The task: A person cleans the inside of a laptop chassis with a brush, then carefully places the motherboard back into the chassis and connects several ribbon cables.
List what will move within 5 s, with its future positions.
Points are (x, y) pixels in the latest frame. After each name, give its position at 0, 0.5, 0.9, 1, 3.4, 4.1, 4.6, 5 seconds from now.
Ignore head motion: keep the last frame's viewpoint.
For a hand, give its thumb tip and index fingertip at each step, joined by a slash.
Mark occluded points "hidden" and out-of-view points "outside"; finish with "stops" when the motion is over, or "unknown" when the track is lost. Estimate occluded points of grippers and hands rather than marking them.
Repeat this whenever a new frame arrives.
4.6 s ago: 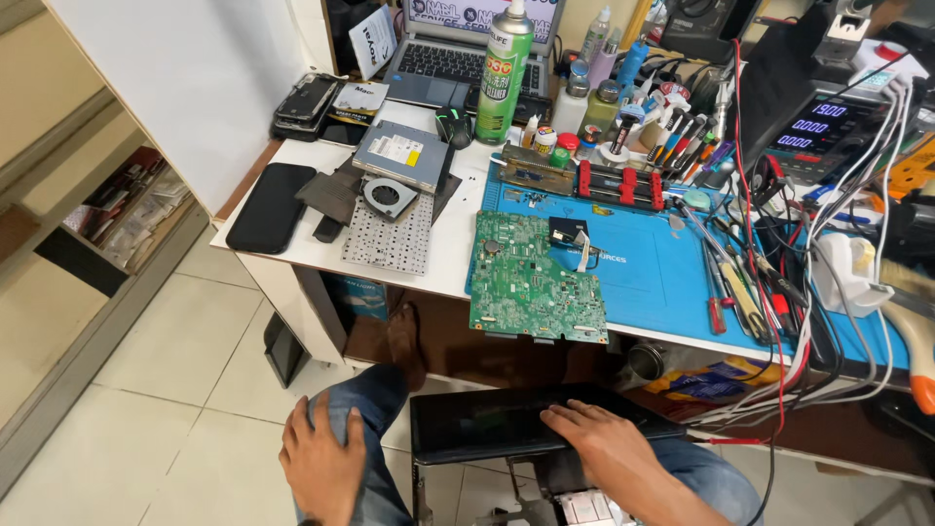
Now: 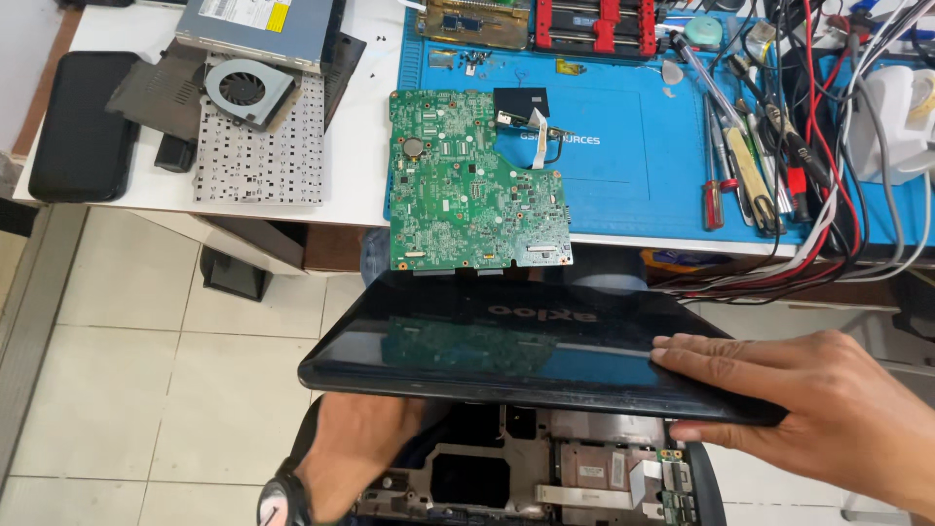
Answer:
black laptop chassis with screen: (526, 394) (527, 375) (527, 341) (525, 334) (517, 371) (515, 368) (512, 365) (523, 358)
wooden paintbrush with orange tip: hidden hidden hidden hidden outside (630, 391) (606, 334) (487, 376)
left hand: (488, 525)/(430, 525) (547, 459)/(518, 359) (545, 452)/(524, 345) (545, 449)/(522, 345) (358, 262)/(370, 276) (357, 266)/(367, 282) (345, 258)/(366, 260) (350, 235)/(375, 262)
right hand: (683, 443)/(658, 352) (708, 407)/(664, 321) (700, 260)/(678, 220) (697, 241)/(680, 203) outside (614, 412)/(613, 378) (590, 341)/(607, 322) (495, 366)/(493, 364)

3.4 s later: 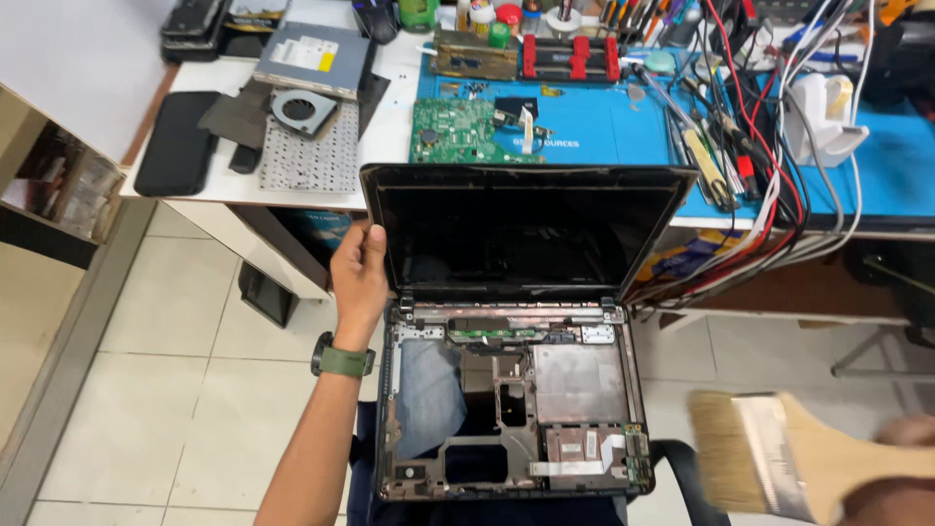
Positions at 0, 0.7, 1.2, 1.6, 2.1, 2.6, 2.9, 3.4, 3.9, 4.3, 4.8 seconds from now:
wooden paintbrush with orange tip: (811, 460) (606, 330) (579, 273) (481, 309) (651, 266) (610, 255) (518, 308) (590, 294) (498, 292) (404, 323) (476, 312)
left hand: (376, 228)/(385, 246) (376, 230)/(383, 249) (365, 231)/(383, 234) (370, 210)/(390, 236) (372, 226)/(398, 226) (357, 199)/(375, 190) (379, 214)/(398, 220) (364, 214)/(389, 225) (365, 221)/(389, 225) stops
right hand: (925, 453)/(914, 443) (595, 351)/(591, 319) (567, 281)/(579, 263) (488, 303)/(485, 297) (630, 260)/(627, 258) (595, 247)/(603, 240) (495, 314)/(489, 313) (596, 307)/(588, 300) (513, 309)/(497, 280) (404, 340)/(401, 327) (495, 323)/(497, 327)

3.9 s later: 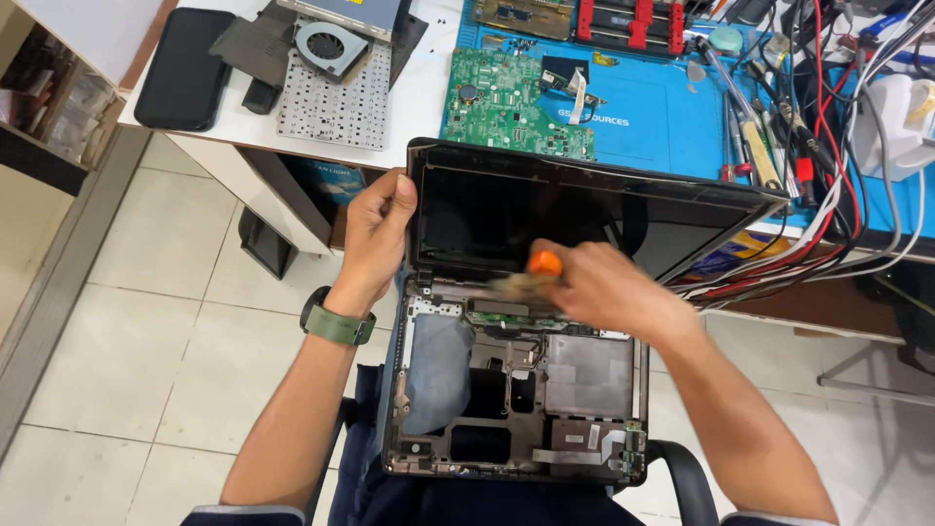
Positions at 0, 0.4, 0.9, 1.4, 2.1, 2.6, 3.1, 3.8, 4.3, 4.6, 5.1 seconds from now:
wooden paintbrush with orange tip: (530, 276) (435, 299) (508, 296) (651, 308) (672, 400) (654, 376) (680, 333) (503, 319) (768, 312) (696, 288) (641, 307)
left hand: (397, 183)/(421, 190) (406, 183)/(428, 189) (404, 185)/(428, 194) (405, 187)/(400, 221) (395, 185)/(410, 209) (391, 193)/(403, 221) (390, 196)/(405, 222) (400, 194)/(423, 205) (400, 184)/(400, 213) (437, 119)/(471, 146) (439, 137)/(468, 158)
right hand: (545, 296)/(529, 263) (433, 317)/(429, 303) (529, 310)/(528, 313) (648, 324)/(639, 317) (653, 410)/(646, 396) (657, 391)/(664, 393) (666, 343)/(669, 331) (502, 329)/(484, 321) (753, 311)/(753, 297) (666, 298)/(674, 298) (626, 325)/(619, 325)

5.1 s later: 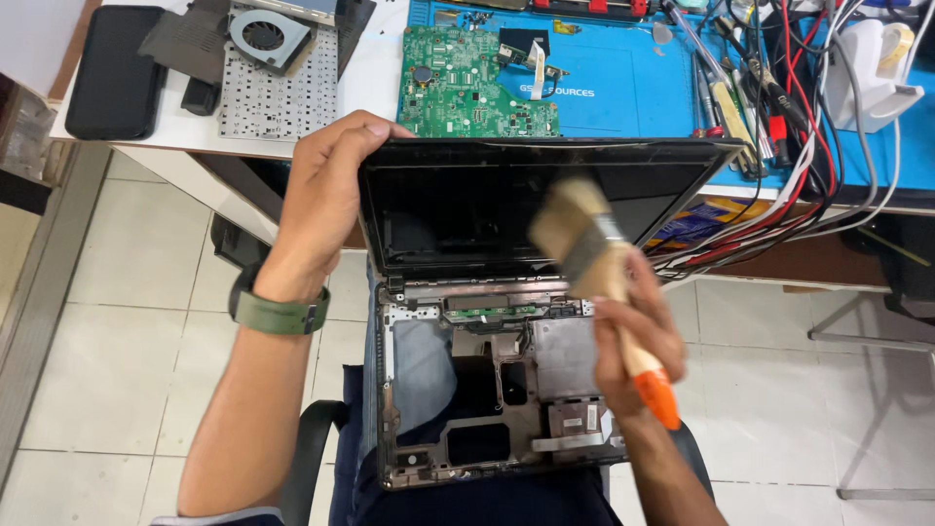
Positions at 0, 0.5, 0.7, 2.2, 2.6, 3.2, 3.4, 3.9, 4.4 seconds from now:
black laptop chassis with screen: (511, 300) (530, 294) (510, 291) hidden (497, 289) (509, 290) stops
wooden paintbrush with orange tip: (611, 289) (407, 351) (563, 311) (485, 423) (506, 450) (600, 468) (685, 434) (655, 386) (558, 383)
left hand: (378, 130)/(414, 150) (428, 97)/(430, 141) (405, 89)/(413, 140) unknown
right hand: (598, 308)/(590, 309) (418, 380)/(397, 372) (559, 335)/(544, 325) (506, 439)/(501, 446) (522, 468)/(511, 472) (624, 473)/(610, 482) (694, 447)/(688, 462) (658, 398)/(629, 395) (571, 395)/(582, 410)

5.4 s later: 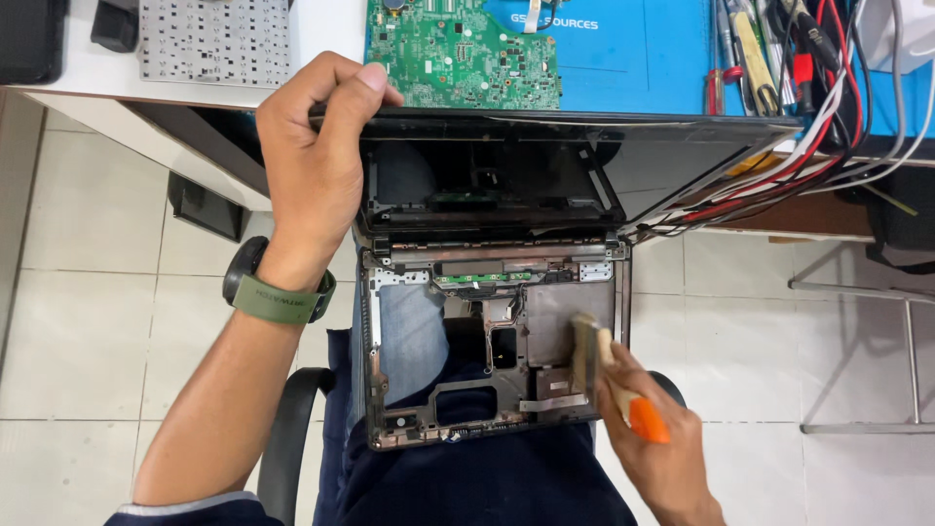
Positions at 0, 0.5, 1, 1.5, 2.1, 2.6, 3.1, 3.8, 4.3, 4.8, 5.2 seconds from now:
black laptop chassis with screen: (508, 266) (501, 266) (504, 263) (506, 265) (491, 270) (493, 269) (485, 265) (481, 267) (492, 252) (503, 264) (503, 267)
wooden paintbrush with orange tip: (614, 380) (643, 390) (651, 316) (700, 282) (580, 315) (501, 272) (605, 257) (540, 288) (674, 286) (809, 285) (769, 288)
left hand: (373, 71)/(394, 110) (370, 72)/(387, 114) (369, 63)/(388, 107) (372, 65)/(391, 109) (368, 59)/(385, 107) (371, 66)/(388, 113) (371, 71)/(385, 118) (368, 73)/(386, 123) (395, 139)/(309, 78) (454, 303)/(476, 291) (462, 290)/(472, 293)
right hand: (601, 388)/(606, 379) (632, 389)/(634, 360) (646, 332)/(651, 331) (685, 280)/(693, 276) (576, 318)/(579, 308) (532, 290)/(488, 284) (623, 287)/(592, 277) (544, 302)/(534, 304) unknown

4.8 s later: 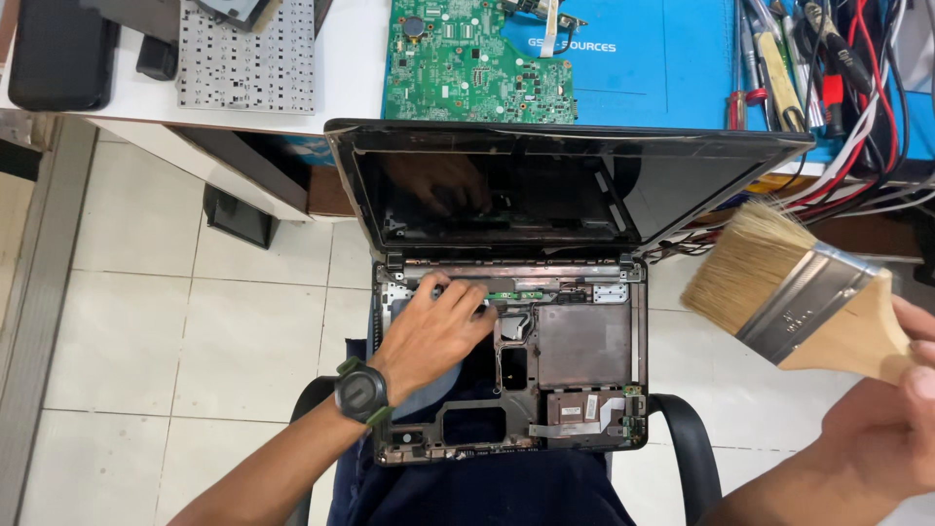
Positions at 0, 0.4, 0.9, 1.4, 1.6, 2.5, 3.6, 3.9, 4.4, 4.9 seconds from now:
wooden paintbrush with orange tip: (840, 314) (797, 315) (788, 313) (785, 316) (781, 313) (774, 314) outside outside hidden hidden
left hand: (470, 317)/(492, 306) (479, 306)/(488, 309) (490, 296)/(491, 309) (457, 300)/(490, 301) (458, 297)/(489, 301) (465, 305)/(487, 310) (478, 303)/(489, 314) (498, 318)/(518, 300) (379, 316)/(373, 291) (383, 332)/(395, 324)
right hand: (920, 381)/(916, 342) (849, 359)/(857, 341) (833, 350)/(844, 336) (823, 350)/(836, 338) (817, 350)/(833, 337) (811, 349)/(829, 338) unknown

